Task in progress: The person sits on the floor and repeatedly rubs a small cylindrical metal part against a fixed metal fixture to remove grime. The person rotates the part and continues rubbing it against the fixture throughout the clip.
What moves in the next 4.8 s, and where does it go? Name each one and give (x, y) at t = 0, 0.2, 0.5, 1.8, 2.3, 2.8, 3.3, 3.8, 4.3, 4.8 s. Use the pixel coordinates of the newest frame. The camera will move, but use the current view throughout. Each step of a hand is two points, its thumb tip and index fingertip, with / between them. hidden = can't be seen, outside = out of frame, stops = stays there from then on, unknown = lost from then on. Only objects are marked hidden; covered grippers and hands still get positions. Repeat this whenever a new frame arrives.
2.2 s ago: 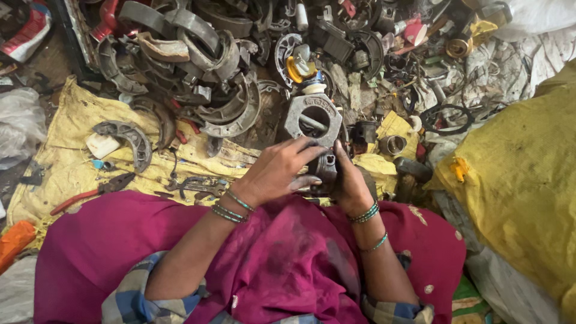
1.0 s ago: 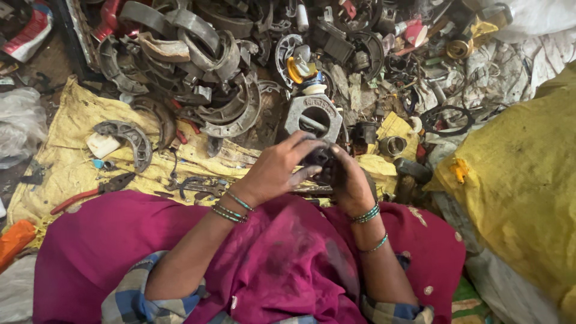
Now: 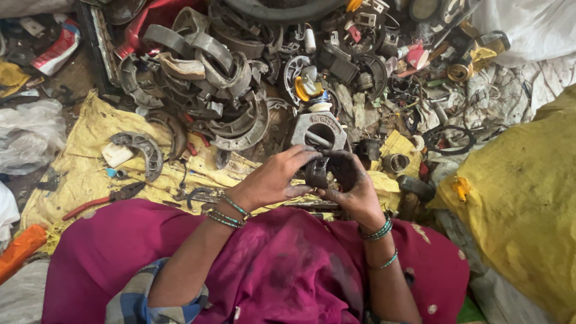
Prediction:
small dark metal piston: (322, 172) (323, 169) (322, 170) (328, 163) (331, 164) (328, 161) (340, 160) (337, 162) (331, 164) (325, 173)
thin metal piston ring: hidden hidden hidden hidden hidden hidden hidden (319, 160) (311, 159) (291, 132)
left hand: (311, 192)/(319, 152) (312, 189)/(319, 150) (316, 189)/(317, 153) (305, 169)/(321, 149) (309, 176)/(322, 163) (312, 172)/(318, 161) (307, 172)/(318, 157) (319, 167)/(318, 156) (314, 169)/(306, 153) (294, 138)/(294, 134)
right hand: (319, 193)/(330, 153) (324, 185)/(330, 156) (326, 178)/(329, 159) (323, 186)/(346, 154) (323, 188)/(348, 158) (321, 185)/(347, 153) (342, 174)/(354, 151) (330, 179)/(351, 154) (332, 174)/(343, 157) (329, 190)/(333, 156)

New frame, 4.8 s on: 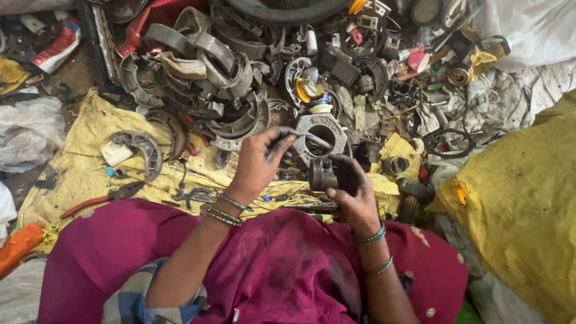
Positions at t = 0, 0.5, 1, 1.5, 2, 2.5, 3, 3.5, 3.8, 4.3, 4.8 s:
small dark metal piston: (324, 175) (338, 164) (340, 161) (325, 165) (324, 168) (325, 168) (324, 175) stops
thin metal piston ring: (290, 134) (278, 143) hidden hidden hidden hidden hidden hidden hidden hidden hidden
left hand: (293, 140)/(294, 136) (278, 152)/(285, 140) (289, 29)/outside (312, 184)/(320, 142) (314, 185)/(320, 147) (316, 186)/(319, 152) (319, 194)/(322, 155) (325, 192)/(318, 155) (324, 187)/(319, 157) (318, 175)/(315, 157) (316, 193)/(313, 156)
right hand: (328, 192)/(332, 158) (340, 173)/(348, 152) (343, 167)/(351, 150) (328, 179)/(335, 148) (332, 174)/(331, 153) (336, 170)/(330, 157) (344, 166)/(334, 162) (339, 165)/(326, 161) (339, 166)/(327, 161) (334, 167)/(325, 162) (331, 167)/(325, 163)

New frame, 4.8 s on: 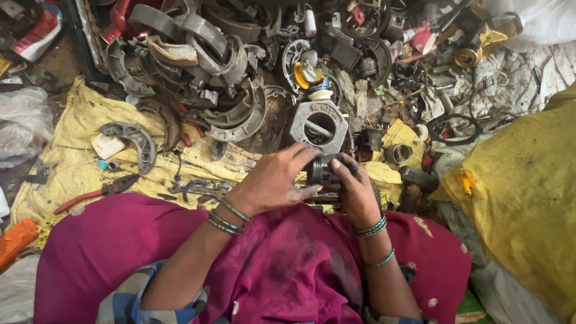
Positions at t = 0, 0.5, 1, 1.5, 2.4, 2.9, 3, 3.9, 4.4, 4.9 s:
left hand: (319, 191)/(317, 151) (314, 191)/(313, 155) (314, 188)/(314, 162) (309, 190)/(316, 150) (322, 191)/(316, 151) (316, 193)/(320, 153) (316, 191)/(320, 157) (314, 180)/(321, 155) (320, 193)/(319, 152) (314, 198)/(313, 155)
right hand: (335, 162)/(329, 158) (331, 163)/(325, 160) (335, 159)/(329, 157) (331, 163)/(328, 161) (337, 162)/(329, 160) (334, 162)/(327, 158) (335, 161)/(328, 158) (343, 158)/(339, 153) (341, 160)/(325, 159) (331, 163)/(319, 160)

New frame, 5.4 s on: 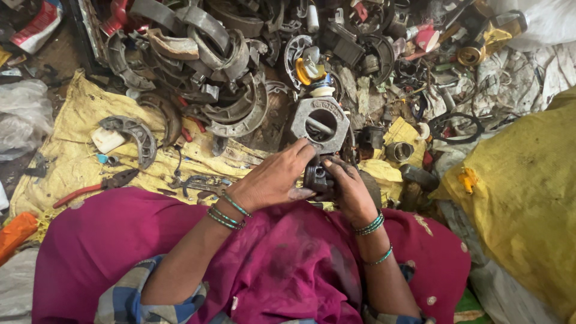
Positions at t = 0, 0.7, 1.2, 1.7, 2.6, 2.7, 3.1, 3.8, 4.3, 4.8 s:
small dark metal piston: (320, 176) (318, 177) (319, 174) (319, 175) (331, 159) (330, 158) (325, 158) (341, 156) (372, 150) (329, 155)
left hand: (312, 195)/(313, 157) (309, 194)/(316, 160) (308, 193)/(322, 148) (306, 193)/(319, 156) (315, 163)/(316, 150) (314, 163)/(314, 152) (313, 173)/(306, 154) (310, 157)/(302, 143) (299, 143)/(296, 118) (307, 153)/(309, 129)
right hand: (328, 163)/(318, 159) (332, 162)/(322, 161) (336, 160)/(323, 156) (334, 160)/(322, 157) (351, 155)/(337, 153) (349, 154)/(339, 152) (339, 159)/(338, 151) (360, 155)/(352, 140) (347, 153)/(377, 138) (321, 159)/(342, 136)

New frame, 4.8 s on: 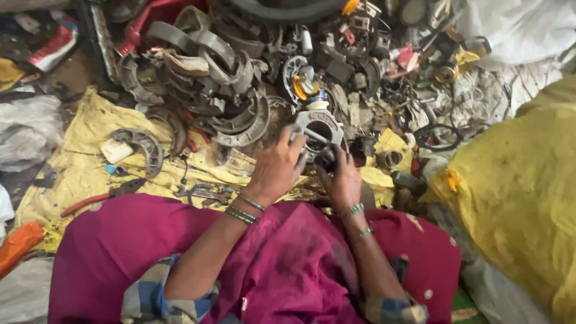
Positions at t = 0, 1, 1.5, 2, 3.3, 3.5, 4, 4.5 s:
small dark metal piston: (326, 158) (323, 172) (322, 175) (330, 170) (323, 178) (326, 176) (324, 174) (328, 172)
left hand: (307, 153)/(308, 132) (314, 186)/(322, 150) (313, 190)/(321, 153) (322, 189)/(327, 156) (316, 192)/(323, 158) (317, 189)/(323, 163) (316, 188)/(320, 154) (315, 176)/(319, 166)
right hand: (319, 162)/(336, 141) (336, 160)/(325, 158) (330, 162)/(321, 160) (344, 161)/(334, 161) (335, 166)/(325, 166) (339, 163)/(327, 164) (333, 165)/(323, 162) (338, 161)/(327, 159)

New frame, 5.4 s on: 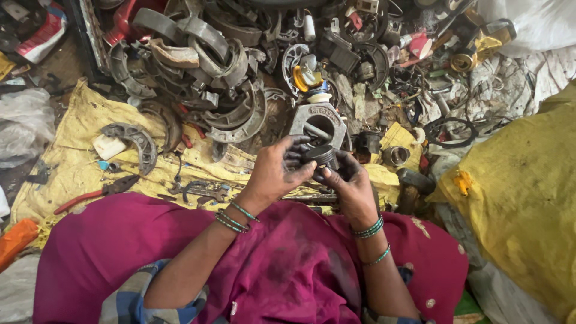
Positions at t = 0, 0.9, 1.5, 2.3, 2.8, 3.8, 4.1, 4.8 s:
small dark metal piston: (321, 160) (326, 168) (324, 167) (322, 174) (323, 174) (321, 162) (320, 163) (324, 158)
left hand: (314, 165)/(308, 142) (324, 175)/(323, 139) (318, 188)/(321, 144) (319, 196)/(326, 157) (326, 191)/(318, 148) (318, 173)/(314, 144) (313, 176)/(314, 142) (310, 174)/(317, 137)
right hand: (324, 170)/(327, 153) (348, 162)/(329, 159) (343, 164)/(329, 157) (345, 161)/(332, 161) (344, 160)/(328, 161) (321, 189)/(334, 152) (318, 190)/(336, 154) (325, 178)/(339, 151)

